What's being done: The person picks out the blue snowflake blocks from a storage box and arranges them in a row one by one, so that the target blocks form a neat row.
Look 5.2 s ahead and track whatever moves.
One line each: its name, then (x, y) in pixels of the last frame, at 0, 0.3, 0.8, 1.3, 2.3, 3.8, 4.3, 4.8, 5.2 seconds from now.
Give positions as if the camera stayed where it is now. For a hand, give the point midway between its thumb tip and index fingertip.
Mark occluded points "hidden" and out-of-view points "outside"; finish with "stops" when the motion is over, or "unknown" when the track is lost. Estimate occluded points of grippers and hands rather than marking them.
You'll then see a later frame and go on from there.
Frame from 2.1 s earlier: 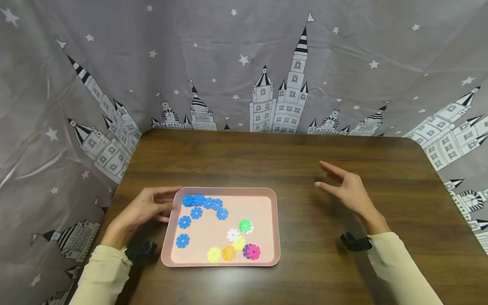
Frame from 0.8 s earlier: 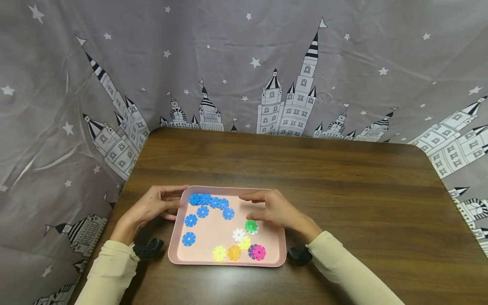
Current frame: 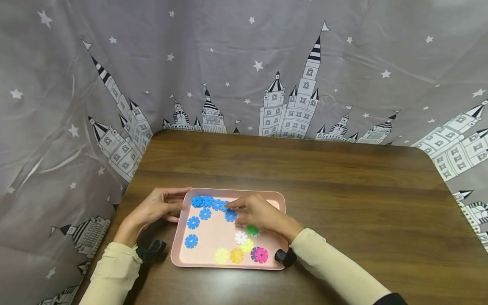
blue snowflake block: (231, 216) (231, 216) (230, 216) (229, 216) (244, 209) (299, 214) (295, 216) stops
right hand: (221, 215) (221, 216) (219, 216) (218, 214) (232, 207) (287, 210) (284, 213) (283, 213) (284, 205)

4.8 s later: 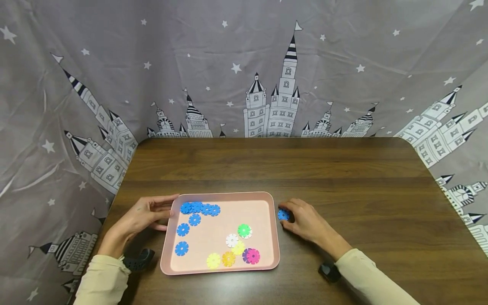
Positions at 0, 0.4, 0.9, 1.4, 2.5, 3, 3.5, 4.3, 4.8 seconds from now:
blue snowflake block: (215, 210) (215, 210) (215, 210) (215, 210) (215, 210) (214, 211) (214, 211) (224, 211) (249, 208)
right hand: (272, 212) (271, 204) (252, 199) (227, 203) (205, 208) (201, 210) (200, 210) (210, 209) (235, 206)

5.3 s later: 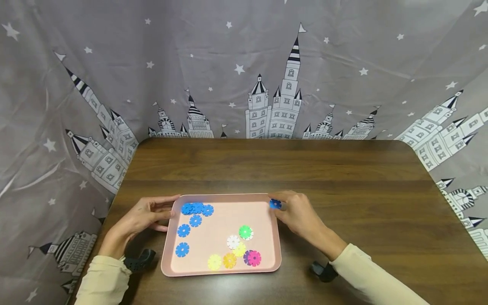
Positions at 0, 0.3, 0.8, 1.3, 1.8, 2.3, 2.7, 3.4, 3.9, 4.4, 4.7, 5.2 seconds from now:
blue snowflake block: (275, 204) (287, 207) (303, 214) (300, 217) stops
right hand: (262, 202) (273, 205) (290, 211) (288, 214) (287, 215) (286, 215) (286, 211) (261, 200) (244, 203) (230, 205) (225, 206) (215, 209)

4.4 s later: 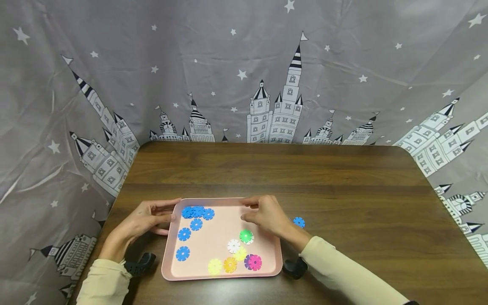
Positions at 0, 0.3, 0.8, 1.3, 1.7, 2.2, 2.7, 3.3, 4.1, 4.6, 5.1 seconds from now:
blue snowflake block: (209, 214) (209, 214) (209, 214) (209, 214) (209, 214) (208, 215) (205, 215) (207, 216) (242, 211) (262, 209) (283, 208)
right hand: (232, 208) (226, 209) (216, 212) (207, 214) (202, 216) (198, 214) (195, 214) (197, 213) (229, 209) (248, 207) (269, 206)

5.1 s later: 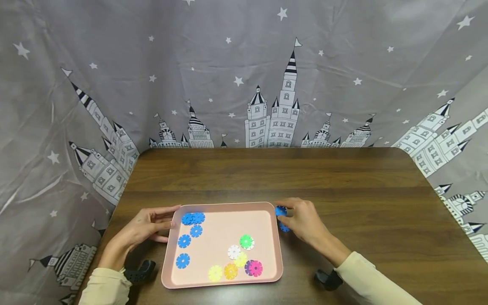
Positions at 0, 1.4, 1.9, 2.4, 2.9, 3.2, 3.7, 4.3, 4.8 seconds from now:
blue snowflake block: (281, 212) (314, 226) stops
right hand: (268, 210) (301, 223) (301, 222) (291, 213) (266, 210) (250, 211) (232, 216) (216, 221) (205, 220)

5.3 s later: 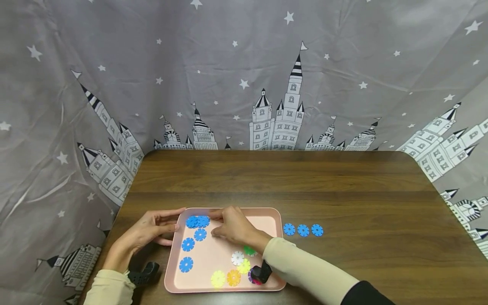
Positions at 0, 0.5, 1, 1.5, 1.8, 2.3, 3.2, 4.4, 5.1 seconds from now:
blue snowflake block: (204, 221) (201, 222) (196, 224) (195, 224) (194, 225) (195, 225) (245, 222) (331, 225) (331, 228)
right hand: (201, 223) (193, 222) (186, 222) (184, 223) (183, 223) (185, 222) (233, 220) (321, 222) (322, 226)

